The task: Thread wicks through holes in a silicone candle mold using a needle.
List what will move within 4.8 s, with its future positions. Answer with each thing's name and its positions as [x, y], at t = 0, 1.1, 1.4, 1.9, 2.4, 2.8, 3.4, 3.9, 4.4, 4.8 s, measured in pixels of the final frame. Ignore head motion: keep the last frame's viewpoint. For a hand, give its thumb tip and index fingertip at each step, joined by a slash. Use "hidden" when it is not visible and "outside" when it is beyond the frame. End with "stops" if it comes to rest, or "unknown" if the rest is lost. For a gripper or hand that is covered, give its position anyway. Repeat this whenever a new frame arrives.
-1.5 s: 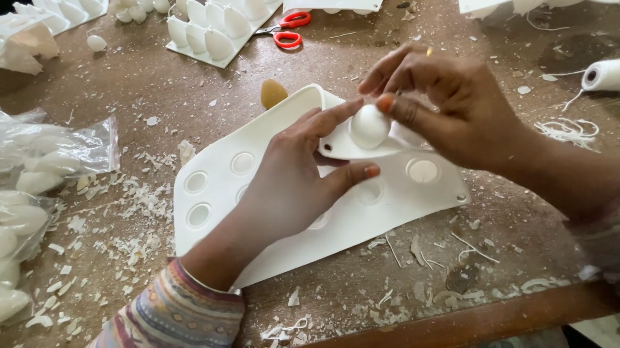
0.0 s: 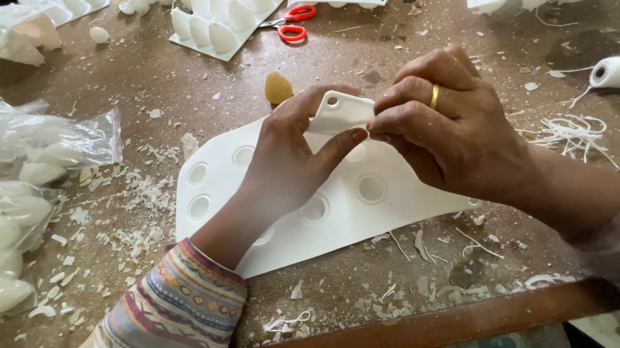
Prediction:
white silicone candle mold: [315, 186] [316, 184] [322, 184] [326, 170] [300, 170] stops
long metal needle: hidden [402, 118] [442, 82] [461, 15] [457, 39] [403, 124] [373, 136] hidden hidden hidden
short white wick: hidden hidden hidden [405, 91] [420, 79] stops
tangled bunch of cut wicks: [573, 135] [573, 135] [573, 135] [573, 135] [573, 135] [573, 135] [573, 135] [519, 129] [530, 128] [542, 144]
left hand: [368, 136]/[359, 100] [350, 130]/[338, 120] [347, 131]/[345, 103] [342, 128]/[323, 50] [386, 169]/[387, 123] [408, 177]/[419, 161] [369, 141]/[376, 128] [367, 146]/[382, 143] [392, 171]/[386, 173] [427, 165]/[420, 150]
right hand: [364, 142]/[375, 127] [376, 123]/[390, 112] [425, 93]/[433, 82] outside/[475, 24] [463, 22]/[453, 37] [403, 123]/[399, 126] [510, 156]/[525, 149] [517, 130]/[515, 125] [509, 115]/[507, 111] [509, 109]/[503, 115]

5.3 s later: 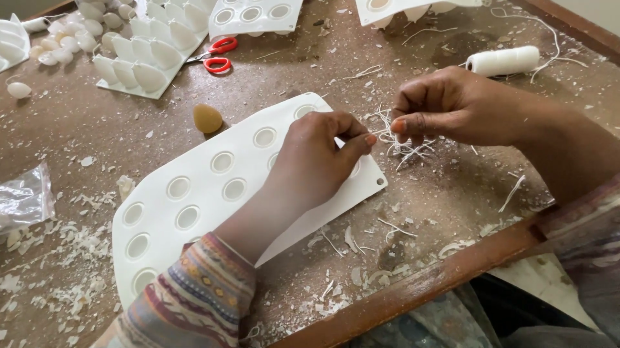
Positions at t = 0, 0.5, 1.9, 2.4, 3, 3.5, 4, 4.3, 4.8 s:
short white wick: hidden hidden hidden hidden hidden hidden hidden [400, 122] [357, 140]
tangled bunch of cut wicks: [407, 140] [435, 129] [443, 114] [466, 101] [467, 104] [470, 102] [470, 105] [465, 107] [453, 124]
left hand: [373, 141]/[366, 144] [422, 167]/[395, 111] [358, 156]/[349, 146] [409, 133]/[395, 126] [412, 119]/[404, 124] [405, 134]/[395, 137] [409, 142]/[397, 131] [398, 124]/[392, 127] [331, 151]/[325, 156]
right hand: [401, 130]/[400, 138] [409, 100]/[405, 96] [420, 86]/[401, 80] [429, 65]/[407, 57] [431, 70]/[410, 61] [429, 105]/[411, 109] [425, 117]/[428, 118] [420, 121]/[419, 122] [417, 94]/[431, 87]

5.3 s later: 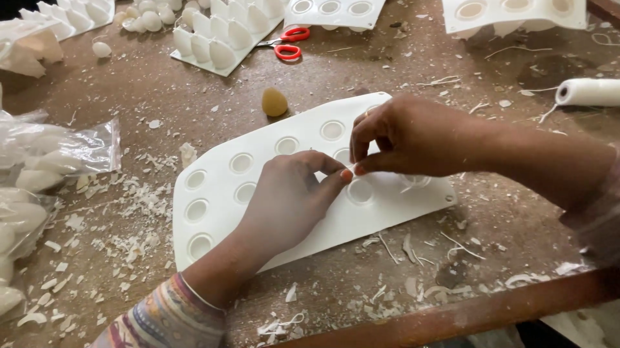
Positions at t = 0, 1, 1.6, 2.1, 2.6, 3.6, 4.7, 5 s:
long metal needle: hidden [308, 166] [330, 169] [325, 184] [329, 200] [348, 193] [353, 195] [353, 195]
short white wick: [353, 162] [357, 167] [375, 154] [384, 161] [341, 207] [363, 144] [366, 161] [366, 161]
left hand: [347, 176]/[338, 174] [317, 173]/[325, 143] [343, 167]/[356, 164] [323, 170]/[316, 131] [349, 172]/[358, 175] [351, 186]/[362, 161] [358, 195]/[341, 141] [359, 195]/[342, 141]
right hand: [360, 180]/[356, 162] [367, 167]/[358, 164] [368, 152]/[354, 145] [369, 154]/[358, 147] [368, 173]/[355, 167] [373, 148]/[368, 143] [367, 160]/[365, 159] [366, 161]/[366, 161]

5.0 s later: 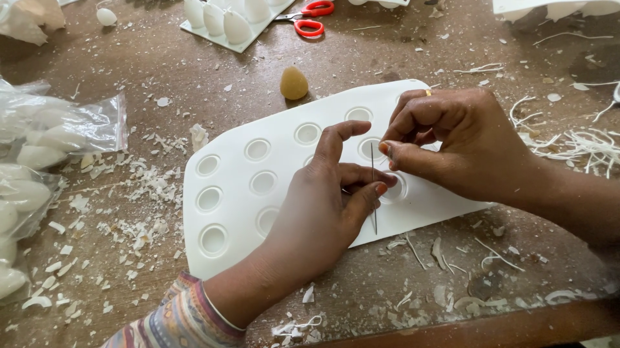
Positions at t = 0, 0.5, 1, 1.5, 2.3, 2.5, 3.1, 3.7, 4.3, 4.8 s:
white silicone candle mold: [329, 174] [329, 174] [329, 174] [329, 174] [329, 174] [329, 174] [329, 174] [329, 174] [330, 174] [314, 157]
long metal needle: [374, 188] [375, 188] [375, 188] [374, 188] [374, 189] [374, 190] [373, 188] [397, 139] [418, 85] [431, 41]
short white wick: [388, 151] [387, 151] [386, 151] [387, 148] [389, 149] [393, 149] [384, 158] [430, 118] [468, 72] [489, 47]
left hand: [381, 188]/[364, 128] [381, 189]/[366, 128] [381, 189]/[366, 128] [380, 189]/[369, 131] [379, 193]/[366, 129] [379, 192]/[368, 130] [379, 188]/[362, 123] [391, 188]/[368, 122] [400, 245]/[408, 190] [368, 170]/[367, 161]
right hand: [389, 151]/[388, 151] [387, 151]/[386, 150] [385, 152]/[385, 151] [393, 142]/[382, 139] [402, 151]/[394, 158] [413, 148]/[400, 154] [388, 164]/[371, 142] [424, 103]/[419, 113] [474, 26]/[463, 43] [500, 3]/[475, 30]

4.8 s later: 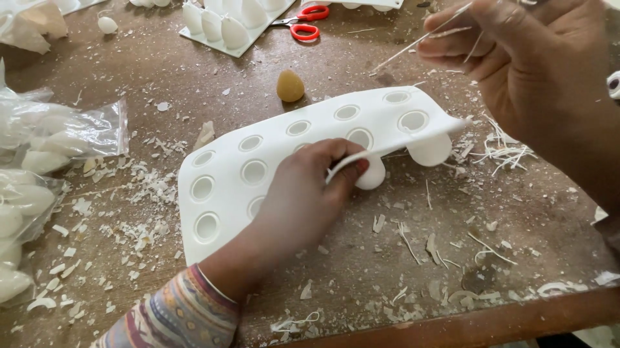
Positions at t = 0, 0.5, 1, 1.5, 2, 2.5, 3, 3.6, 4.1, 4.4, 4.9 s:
long metal needle: [419, 41] [393, 137] [382, 152] [350, 154] [346, 155] [350, 156] [344, 125] [377, 152] [384, 134] [378, 143] [393, 105]
short white wick: [475, 45] [406, 150] [415, 156] hidden hidden hidden [380, 192] [372, 203] [371, 191] [366, 196] [354, 194]
left hand: [362, 166]/[361, 158] [328, 135]/[342, 139] [328, 134]/[339, 133] [327, 136]/[333, 135] [329, 136]/[341, 135] [327, 136]/[342, 136] [344, 157]/[347, 142] [361, 186]/[376, 157] [348, 173]/[374, 147] [353, 173]/[366, 146] [345, 178]/[364, 145]
right hand: [483, 3]/[461, 29] [424, 116]/[437, 118] [401, 157]/[415, 145] [376, 184]/[387, 173] [368, 178]/[380, 174] [369, 185]/[378, 179] [459, 102]/[433, 70] [394, 162]/[377, 158] [392, 120]/[385, 130] [389, 140]/[383, 144] [400, 98]/[392, 104]

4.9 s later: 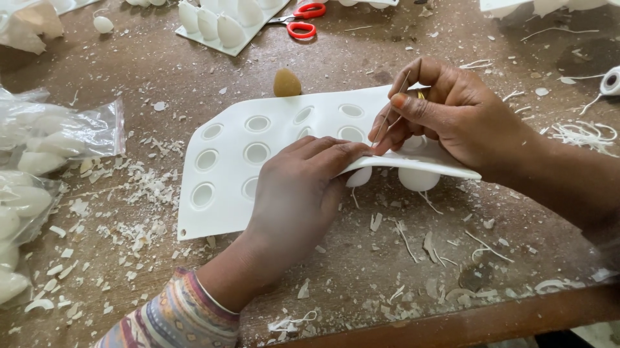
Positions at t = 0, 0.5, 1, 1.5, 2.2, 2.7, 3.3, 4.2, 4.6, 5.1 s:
long metal needle: [393, 104] [397, 101] [403, 97] [403, 121] [473, 27] [449, 58] [407, 136] [375, 160] [370, 162] [363, 171]
short white wick: [355, 195] [358, 193] [363, 197] [367, 190] [372, 181] hidden hidden [407, 168] stops
tangled bunch of cut wicks: [581, 135] [581, 135] [581, 135] [581, 135] [581, 135] [581, 135] [560, 134] [543, 132] [532, 131] [534, 127]
left hand: [346, 179]/[365, 146] [344, 180]/[367, 148] [346, 171]/[362, 148] [371, 202]/[384, 184] [347, 153]/[350, 141] [396, 241]/[387, 203] [401, 209]/[406, 186] [355, 165]/[366, 153] [344, 159]/[355, 147] [339, 161]/[349, 141]
right hand: [400, 97]/[393, 103] [416, 74]/[408, 82] [419, 76]/[415, 81] [417, 87]/[410, 90] outside/[472, 38] outside/[471, 24] [409, 118]/[407, 122] [499, 115]/[494, 108] [504, 122]/[517, 118] [485, 94]/[486, 90]

